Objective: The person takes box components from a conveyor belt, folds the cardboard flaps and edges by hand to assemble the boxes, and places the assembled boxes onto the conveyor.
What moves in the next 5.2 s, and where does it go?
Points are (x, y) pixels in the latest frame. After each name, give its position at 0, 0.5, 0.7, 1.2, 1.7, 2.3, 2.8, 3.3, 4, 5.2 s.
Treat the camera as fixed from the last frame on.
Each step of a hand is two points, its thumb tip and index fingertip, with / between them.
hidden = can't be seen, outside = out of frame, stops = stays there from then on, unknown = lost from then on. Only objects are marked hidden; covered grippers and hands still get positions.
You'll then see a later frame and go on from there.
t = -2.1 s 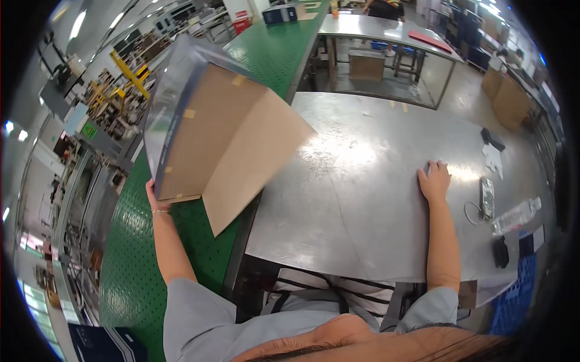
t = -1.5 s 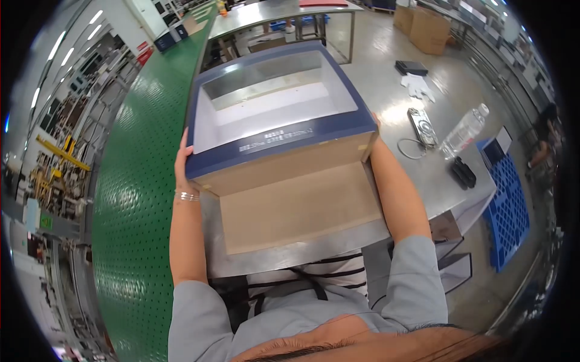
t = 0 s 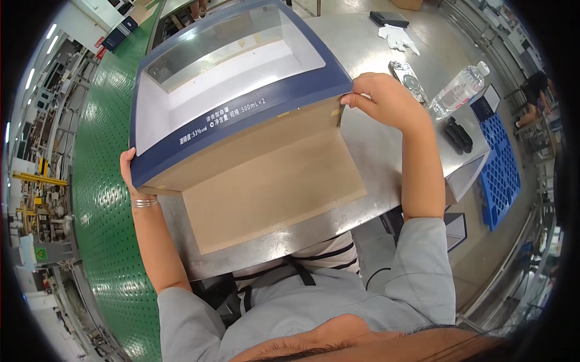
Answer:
navy cardboard gift box with clear window: (240, 104) (241, 107) (241, 107) (239, 105) (235, 101) (231, 96) (237, 97) (229, 100) (240, 78) (227, 78)
left hand: (131, 152)/(144, 137) (134, 151)/(146, 136) (133, 151)/(145, 135) (130, 146)/(148, 131) (157, 166)/(153, 150) (168, 183)/(135, 137) (191, 187)/(166, 147) (172, 194)/(157, 154) (226, 114)/(188, 91) (218, 126)/(195, 92)
right hand: (346, 99)/(354, 99) (337, 130)/(348, 129) (341, 109)/(334, 94) (347, 93)/(334, 68) (362, 122)/(337, 70) unknown

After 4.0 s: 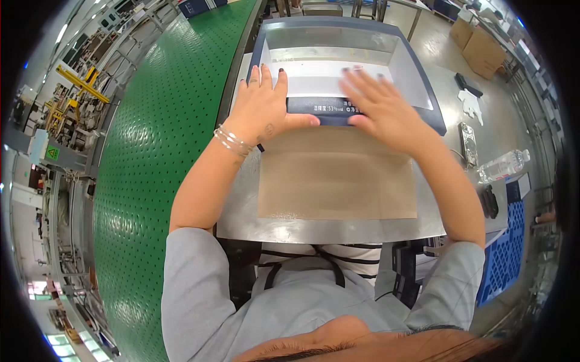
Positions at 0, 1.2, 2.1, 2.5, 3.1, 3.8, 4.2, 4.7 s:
navy cardboard gift box with clear window: (337, 91) (320, 82) (319, 76) (322, 80) (312, 68) (319, 65) (333, 57) (323, 54)
left hand: (307, 118)/(278, 75) (292, 124)/(283, 79) (265, 119)/(215, 108) (268, 138)/(238, 127) (323, 87)/(305, 42) (361, 64)/(343, 45) (296, 41)/(281, 41) (374, 33)/(351, 44)
right hand: (355, 114)/(348, 79) (365, 64)/(390, 59) (381, 114)/(425, 103) (385, 145)/(410, 134) (365, 75)/(370, 43) (397, 58)/(402, 56) (402, 45)/(410, 57) (386, 44)/(388, 41)

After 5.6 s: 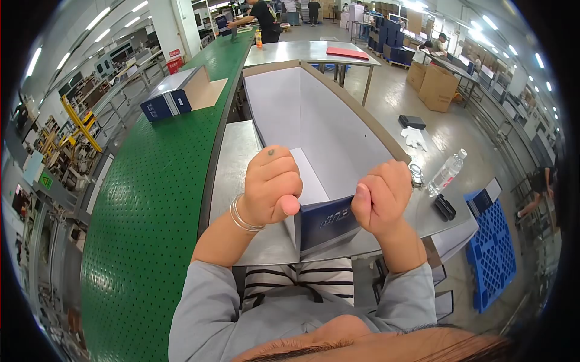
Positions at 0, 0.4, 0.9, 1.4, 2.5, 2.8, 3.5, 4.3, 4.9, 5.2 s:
navy cardboard gift box with clear window: (322, 158) (298, 164) (309, 170) (321, 171) (328, 173) (319, 178) (317, 161) (94, 233) (90, 288) (90, 288)
navy cardboard gift box with clear window: (177, 93) (177, 93) (177, 93) (177, 93) (177, 93) (177, 93) (177, 93) (177, 93) (149, 128) (148, 141)
left hand: (314, 210)/(290, 199) (279, 205)/(250, 206) (184, 139)/(177, 106) (293, 185)/(270, 168) (356, 209)/(334, 201) (342, 218)/(319, 208) (323, 170)/(310, 148) (72, 205)/(69, 217) (138, 136)/(132, 147) (137, 150)/(143, 159)
right hand: (356, 188)/(354, 177) (339, 252)/(334, 237) (360, 193)/(359, 172) (381, 174)/(380, 165) (402, 233)/(397, 218) (394, 223)/(388, 228) (377, 243)/(382, 226) (326, 131)/(316, 121) (337, 161)/(324, 161) (337, 175)/(323, 175)

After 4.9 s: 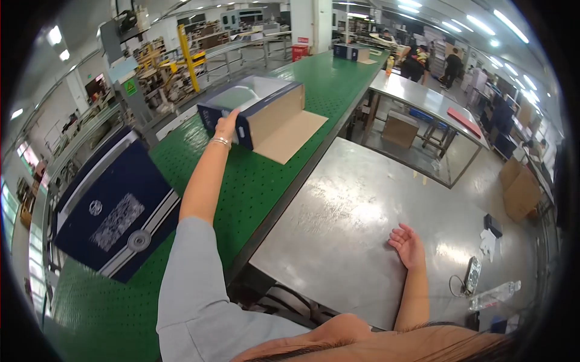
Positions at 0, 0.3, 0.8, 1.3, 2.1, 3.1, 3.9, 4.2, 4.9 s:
navy cardboard gift box with clear window: (254, 110) (245, 120) (252, 118) (347, 180) (378, 213) (374, 215) (372, 205) (365, 200) (368, 201)
left hand: (235, 109)/(224, 116) (227, 121)/(229, 131) (197, 143)/(209, 142) (280, 153)/(285, 162) (285, 173)/(300, 165) (272, 165)/(280, 170) (280, 167)/(293, 172) (272, 179)/(289, 176) (300, 207)/(314, 167)
right hand: (413, 230)/(401, 224) (407, 243)/(395, 238) (406, 231)/(394, 227) (424, 229)/(418, 221) (433, 259)/(432, 255) (416, 269)/(419, 273) (417, 268)/(439, 237) (399, 275)/(437, 235) (407, 272)/(439, 237)

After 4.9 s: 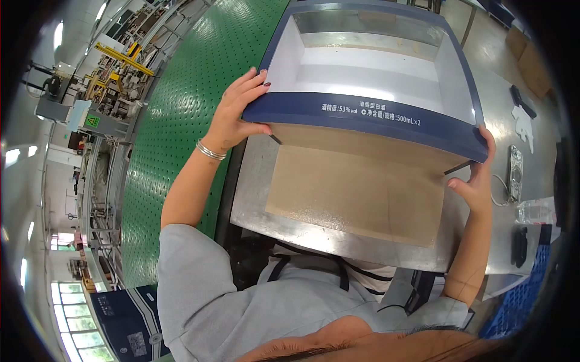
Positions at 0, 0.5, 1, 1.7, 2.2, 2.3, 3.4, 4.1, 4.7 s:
navy cardboard gift box with clear window: (367, 91) (377, 92) (383, 84) (398, 86) (395, 83) (392, 78) (345, 104) (367, 127) (371, 96)
left hand: (276, 134)/(265, 79) (292, 142)/(280, 89) (290, 143)/(293, 105) (355, 112)/(324, 63) (353, 112)/(325, 65) (354, 104)/(324, 61) (260, 134)/(231, 106) (271, 165)/(275, 145) (332, 107)/(321, 31)
right hand: (446, 183)/(477, 126) (457, 182)/(481, 126) (498, 153)/(493, 117) (380, 119)/(365, 80) (453, 133)/(447, 92) (472, 134)/(471, 95) (409, 183)/(463, 192) (399, 226)/(436, 231) (460, 156)/(496, 128)

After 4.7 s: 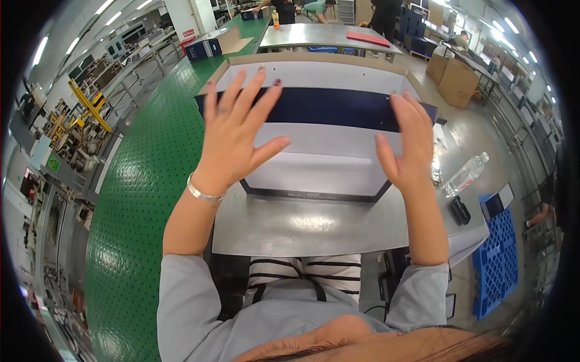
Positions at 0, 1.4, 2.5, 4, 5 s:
navy cardboard gift box with clear window: (315, 127) (332, 121) (341, 129) (363, 136) (335, 128)
left hand: (290, 142)/(280, 89) (284, 100)/(273, 103) (367, 166)/(339, 158) (367, 136)/(347, 136) (307, 106)/(305, 118)
right hand: (384, 142)/(396, 111) (373, 98)/(384, 114) (392, 154)/(388, 147) (409, 117)/(412, 126) (399, 149)/(395, 135)

